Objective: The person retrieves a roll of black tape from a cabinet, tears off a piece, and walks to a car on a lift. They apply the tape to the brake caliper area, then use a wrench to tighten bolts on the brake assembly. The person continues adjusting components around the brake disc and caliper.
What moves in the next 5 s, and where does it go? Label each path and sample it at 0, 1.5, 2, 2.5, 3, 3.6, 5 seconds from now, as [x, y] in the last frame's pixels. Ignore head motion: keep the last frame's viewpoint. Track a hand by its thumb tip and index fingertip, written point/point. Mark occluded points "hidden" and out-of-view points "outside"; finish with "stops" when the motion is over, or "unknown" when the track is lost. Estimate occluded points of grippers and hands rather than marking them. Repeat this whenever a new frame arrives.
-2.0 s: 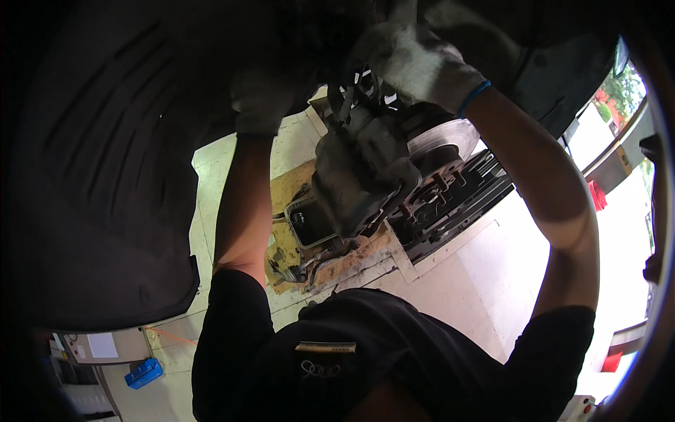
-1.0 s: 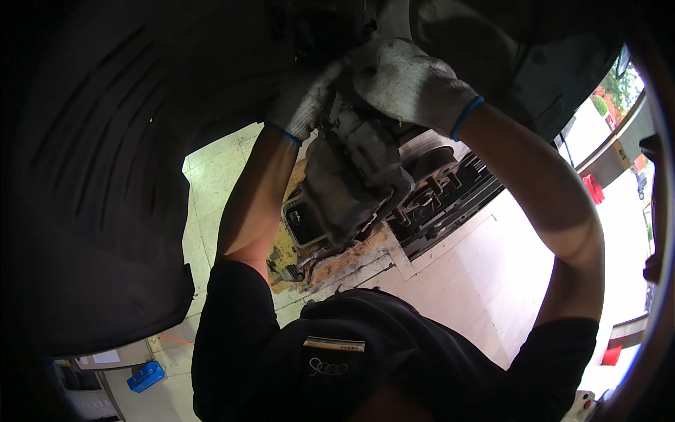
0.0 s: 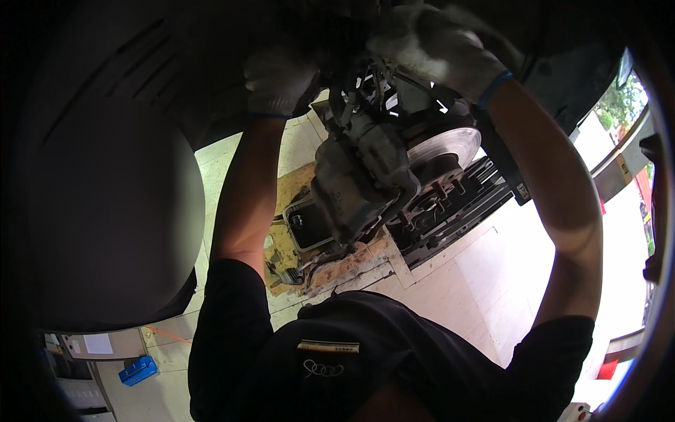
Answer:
roll of black tape: hidden [350, 50] [321, 64] [342, 67] [344, 81] [341, 35] hidden
left hand: [322, 53]/[287, 44] [328, 62]/[321, 43] [330, 42]/[306, 23] [339, 72]/[332, 56] [335, 96]/[329, 74] [337, 37]/[321, 16] [316, 62]/[312, 59]
right hand: [386, 48]/[389, 35] [402, 42]/[409, 36] [376, 18]/[372, 15] [373, 79]/[373, 70] [378, 98]/[382, 86] [384, 37]/[367, 37] [400, 53]/[402, 45]

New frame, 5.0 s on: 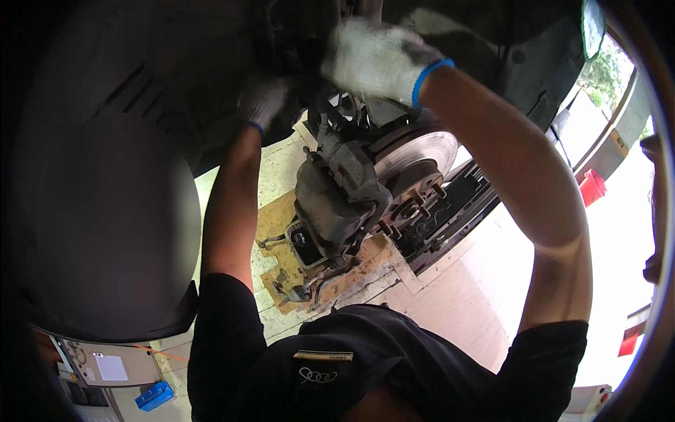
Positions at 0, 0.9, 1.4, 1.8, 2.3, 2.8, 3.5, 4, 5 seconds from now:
roll of black tape: hidden [317, 86] [313, 103] [311, 107] [309, 66] hidden hidden [313, 93] hidden
left hand: [291, 85]/[288, 82] [302, 98]/[307, 87] [299, 115]/[302, 97] [314, 113]/[304, 91] [305, 96]/[296, 72] [311, 81]/[293, 71] [310, 94]/[303, 90] [311, 90]/[311, 91] [315, 90]/[291, 80]
right hand: [367, 66]/[369, 57] [339, 89]/[349, 86] [346, 117]/[346, 120] [346, 122]/[344, 126] [348, 77]/[348, 80] [329, 44]/[317, 40] [328, 77]/[327, 58] [347, 118]/[345, 111] [308, 60]/[308, 55]

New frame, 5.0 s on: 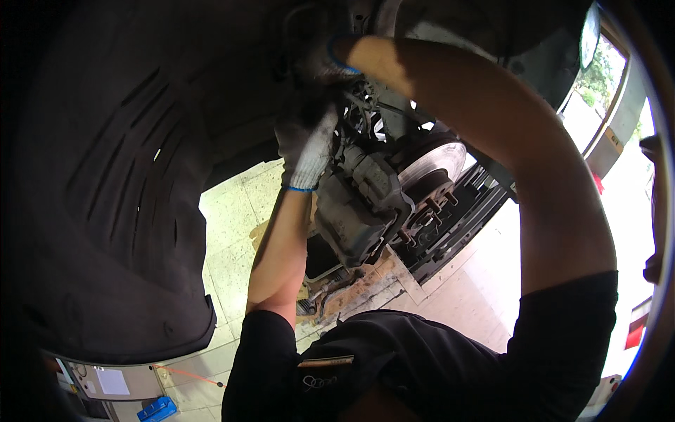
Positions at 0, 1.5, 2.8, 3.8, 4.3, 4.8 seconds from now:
left hand: [331, 104]/[304, 94] [334, 105]/[302, 100] [339, 107]/[329, 103] [339, 103]/[316, 90] [331, 112]/[332, 124] [341, 107]/[315, 97]
right hand: [317, 74]/[316, 69] [342, 103]/[352, 93] [368, 113]/[372, 96] [359, 76]/[349, 68] [369, 102]/[364, 95] [330, 71]/[339, 67]

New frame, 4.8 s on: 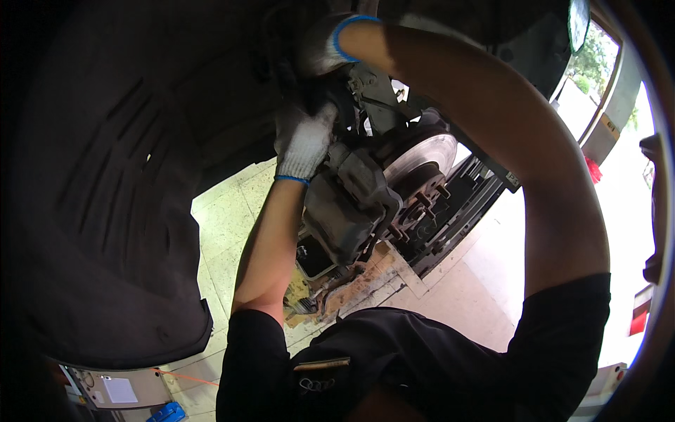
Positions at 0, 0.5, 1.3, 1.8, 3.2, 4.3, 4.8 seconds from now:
left hand: [328, 104]/[302, 95] [327, 115]/[299, 97] [333, 102]/[297, 93] [333, 102]/[312, 90] [319, 106]/[318, 106] [321, 90]/[315, 79] [312, 111]/[316, 89]
right hand: [316, 68]/[325, 63] [307, 70]/[315, 64] [308, 78]/[311, 72] [303, 67]/[308, 61] [334, 83]/[346, 77] [340, 61]/[340, 61] [350, 116]/[348, 102]

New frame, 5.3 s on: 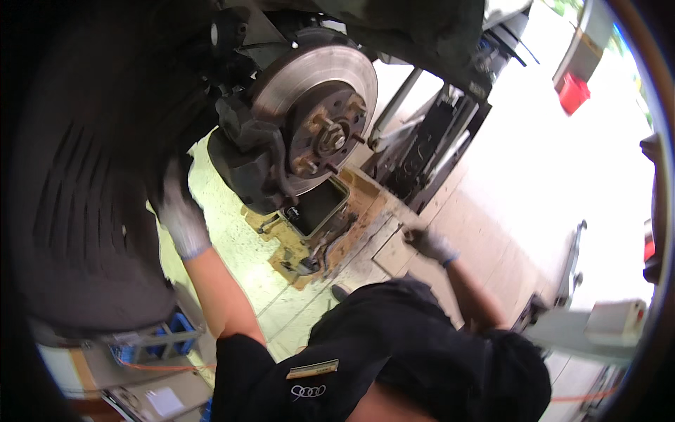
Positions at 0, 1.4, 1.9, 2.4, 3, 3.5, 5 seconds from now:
left hand: [185, 176]/[181, 157] [368, 230]/[357, 208] [226, 79]/[220, 67] [221, 79]/[223, 68] [223, 73]/[227, 74] [232, 61]/[222, 68] [213, 62]/[232, 63]
right hand: [410, 248]/[411, 243] [396, 109]/[373, 103] [223, 51]/[236, 29] [231, 46]/[232, 34] [256, 68]/[251, 66] [221, 41]/[226, 34] [237, 83]/[247, 43]

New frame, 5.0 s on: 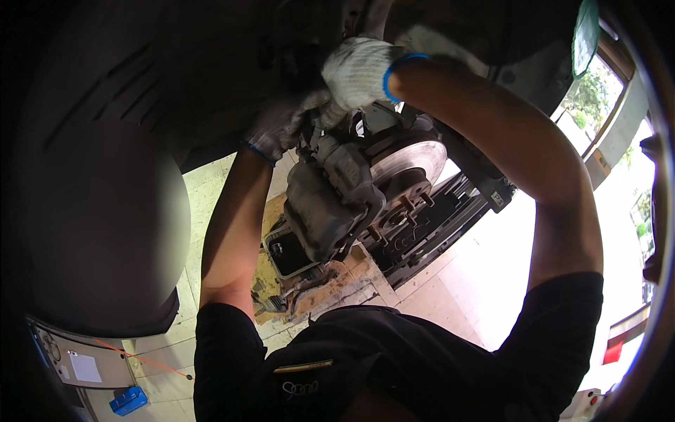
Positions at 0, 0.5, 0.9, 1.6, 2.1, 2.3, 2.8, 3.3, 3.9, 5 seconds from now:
left hand: [305, 83]/[317, 93] [323, 113]/[333, 110] [331, 115]/[325, 117] [306, 97]/[289, 80] [284, 110]/[276, 108] [286, 109]/[283, 114] [288, 112]/[302, 109] [298, 107]/[301, 111] [307, 104]/[304, 104] [304, 103]/[300, 87]
right hand: [329, 121]/[352, 87] [324, 112]/[325, 77] [386, 74]/[375, 75] [341, 95]/[329, 80] [344, 81]/[333, 83] [349, 85]/[336, 82] [342, 102]/[330, 77] [344, 114]/[336, 108] [332, 63]/[326, 60] [325, 72]/[313, 61]

